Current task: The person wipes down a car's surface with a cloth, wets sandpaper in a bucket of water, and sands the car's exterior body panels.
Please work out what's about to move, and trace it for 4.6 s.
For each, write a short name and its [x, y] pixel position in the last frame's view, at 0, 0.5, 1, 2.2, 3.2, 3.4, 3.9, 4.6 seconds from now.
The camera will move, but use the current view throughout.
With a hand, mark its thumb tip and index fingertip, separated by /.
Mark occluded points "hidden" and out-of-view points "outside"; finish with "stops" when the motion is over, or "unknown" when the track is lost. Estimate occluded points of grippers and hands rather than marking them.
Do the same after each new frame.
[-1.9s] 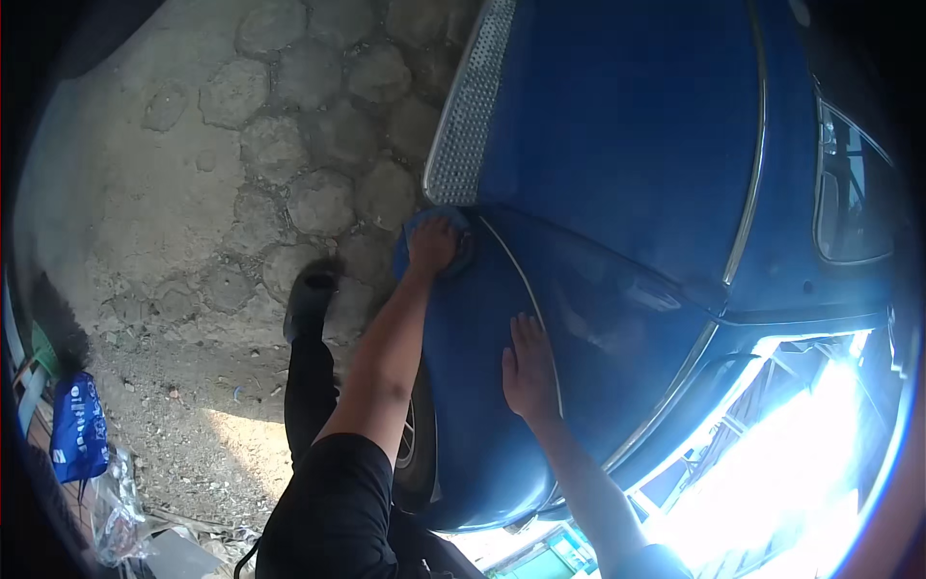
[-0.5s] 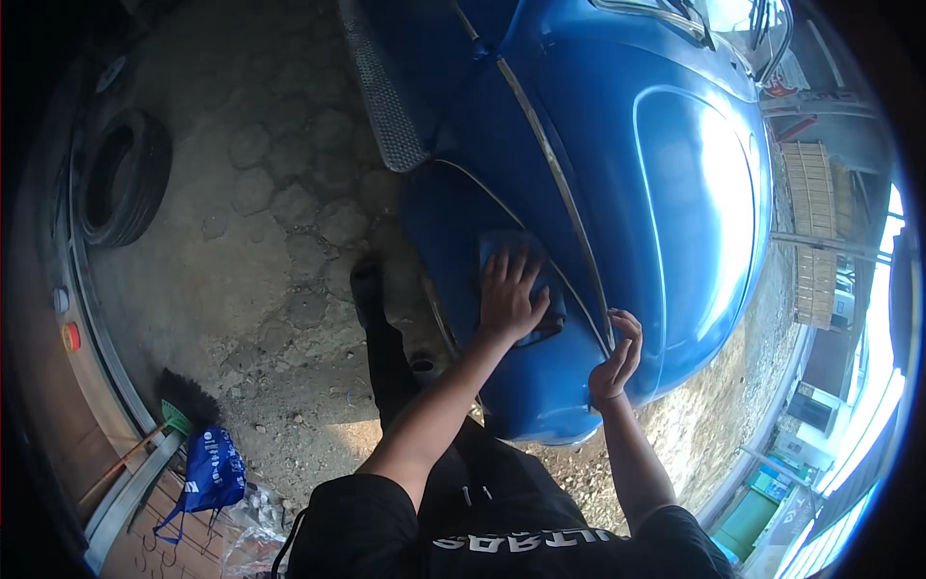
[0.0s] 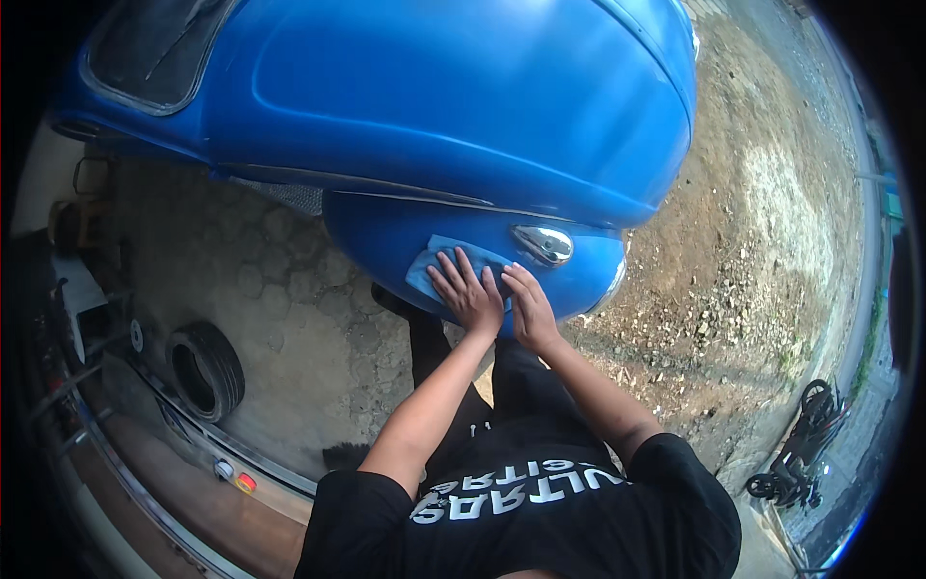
blue microfiber cloth: [460, 276] [445, 240] [479, 252] [539, 313] [518, 306] [562, 319] [572, 287] [606, 250]
left hand: [484, 269]/[456, 250] [433, 239]/[421, 209] [369, 229]/[377, 210] [531, 243]/[558, 232] [515, 231]/[535, 221] [550, 285]/[571, 287] [622, 247]/[631, 228] [616, 239]/[625, 217]
right hand: [513, 295]/[505, 275] [449, 259]/[459, 228] [474, 273]/[512, 254] [519, 303]/[559, 309] [496, 304]/[523, 291] [553, 317]/[565, 319] [560, 274]/[585, 278] [610, 252]/[605, 246]

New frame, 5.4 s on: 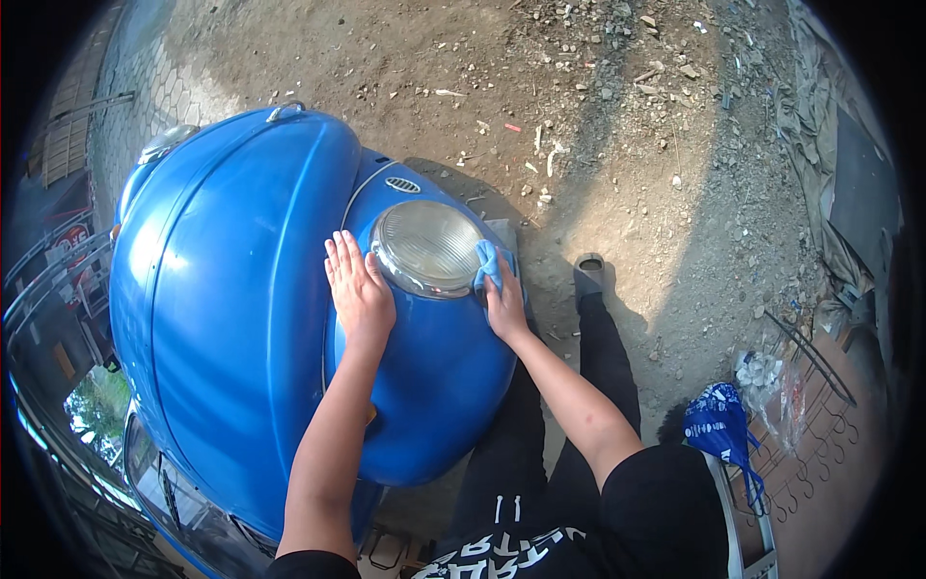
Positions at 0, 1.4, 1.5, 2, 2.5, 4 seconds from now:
blue microfiber cloth: [489, 265] [426, 193] [415, 191] [395, 176] [400, 208] [445, 192]
left hand: [370, 254]/[344, 232] [413, 287]/[365, 251] [416, 280]/[370, 246] [433, 276]/[341, 250] [400, 313]/[329, 312] unknown
right hand: [479, 281]/[484, 252] [398, 205]/[400, 191] [398, 209]/[392, 197] [381, 205]/[372, 200] [403, 261]/[386, 262] [437, 190]/[443, 188]

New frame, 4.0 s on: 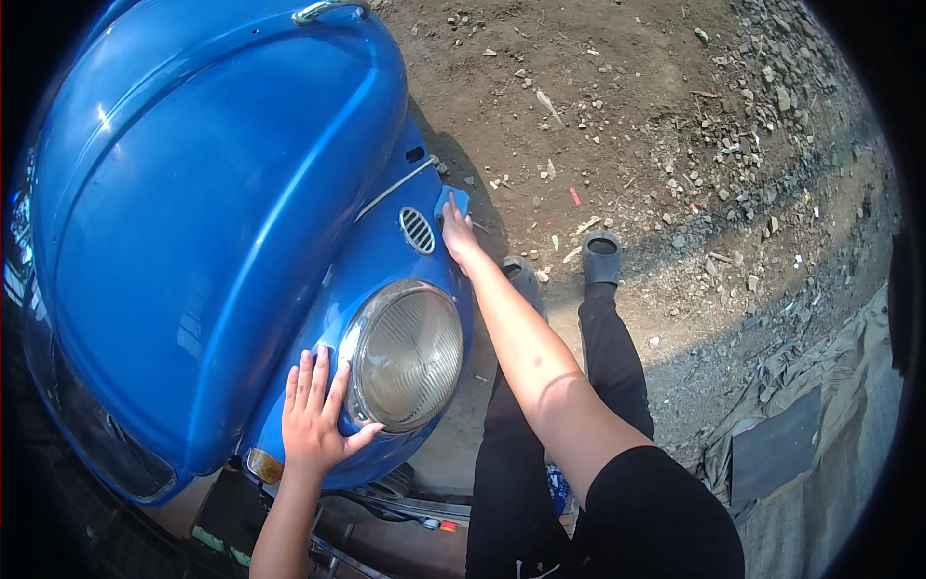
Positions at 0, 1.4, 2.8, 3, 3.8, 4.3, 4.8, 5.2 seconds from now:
blue microfiber cloth: [453, 206] [354, 123] hidden hidden hidden hidden hidden hidden
right hand: [446, 203]/[453, 194] [328, 140]/[334, 110] unknown

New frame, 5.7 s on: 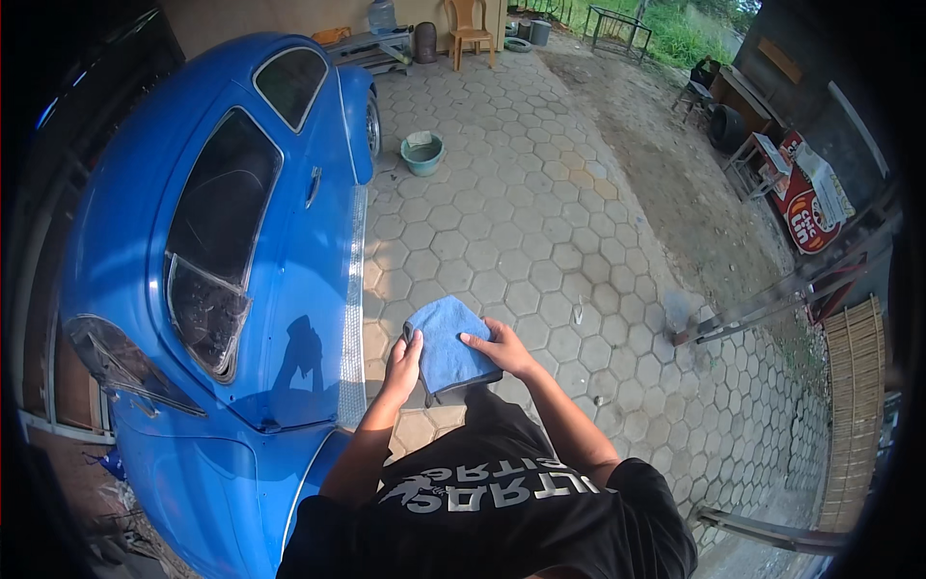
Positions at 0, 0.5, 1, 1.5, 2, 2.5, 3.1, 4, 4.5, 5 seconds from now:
blue microfiber cloth: [451, 345] [377, 218] [317, 117] [243, 53] [229, 67] [221, 82] [208, 81] [150, 150] [157, 147] [244, 54]
left hand: [418, 334]/[427, 333] [366, 217]/[353, 209] [306, 120]/[299, 125] [230, 73]/[211, 60] [190, 112]/[166, 118] [192, 104]/[171, 109] [164, 144]/[140, 159] [148, 166]/[122, 185] [147, 155]/[116, 172] [149, 159]/[125, 178]
right hand: [464, 338]/[465, 335] [398, 219]/[392, 206] [336, 105]/[335, 91] [229, 63]/[222, 49] [223, 81]/[210, 80] [224, 100]/[206, 91] [203, 100]/[191, 89] [155, 168]/[132, 172] [160, 168]/[141, 175] [231, 65]/[228, 58]

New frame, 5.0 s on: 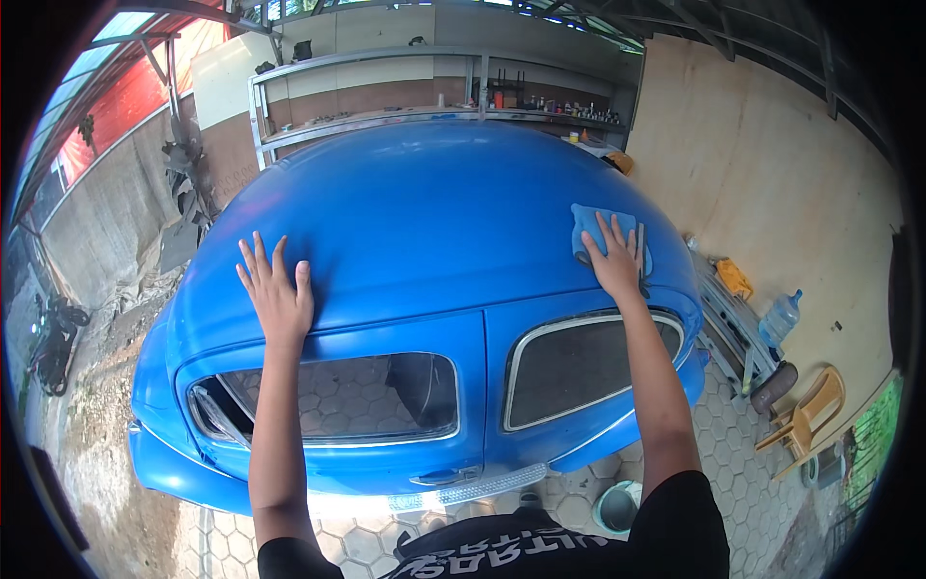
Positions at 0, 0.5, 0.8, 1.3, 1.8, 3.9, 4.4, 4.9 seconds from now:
blue microfiber cloth: [611, 240] [572, 207] [553, 180] [517, 155] [519, 153] hidden hidden hidden
left hand: [305, 260]/[279, 238] [506, 199]/[474, 177] [487, 170]/[441, 157] [488, 176]/[448, 162] [485, 205]/[446, 183] [590, 567]/[593, 559] [557, 544]/[558, 541] [559, 531]/[559, 527]
right hand: [579, 237]/[595, 215] [562, 233]/[542, 197] [525, 187]/[532, 164] [520, 134]/[518, 119] unknown

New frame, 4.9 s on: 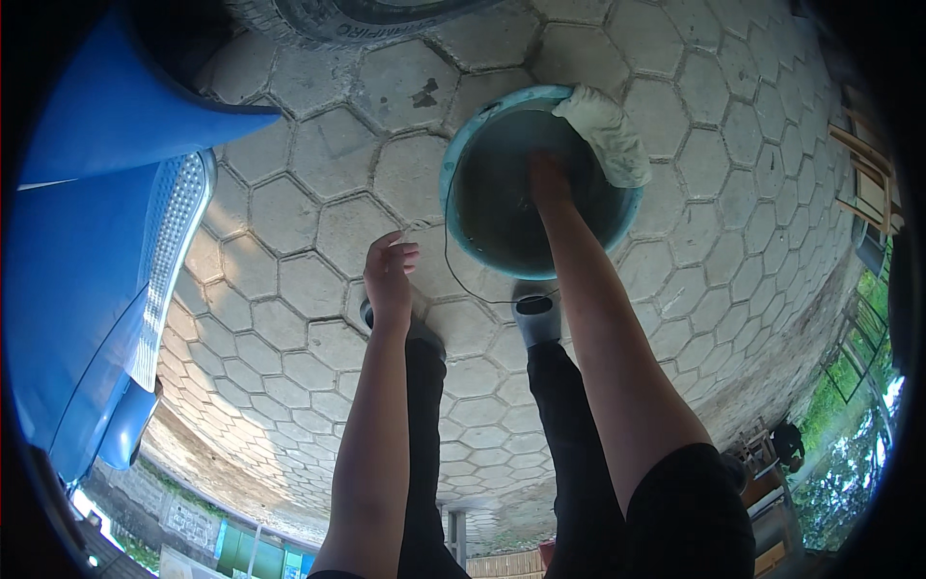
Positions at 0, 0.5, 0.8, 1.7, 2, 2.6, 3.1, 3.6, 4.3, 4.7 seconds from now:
tan sandpaper sheet: hidden [541, 159] [543, 197] [522, 178] [515, 174] [536, 178] [622, 188] [710, 288] hidden hidden
left hand: [397, 251]/[400, 234] [425, 240]/[438, 234] [509, 161]/[496, 151] [515, 193]/[485, 156] [502, 179]/[490, 177] [508, 163]/[495, 167] [597, 226]/[577, 207] [626, 301]/[583, 253] unknown
right hand: [531, 167]/[528, 161] [544, 168]/[551, 165] [571, 198]/[578, 200] [533, 196]/[546, 162] [527, 182]/[537, 171] [572, 185]/[575, 177] [663, 198]/[665, 185] [785, 285]/[790, 245] unknown

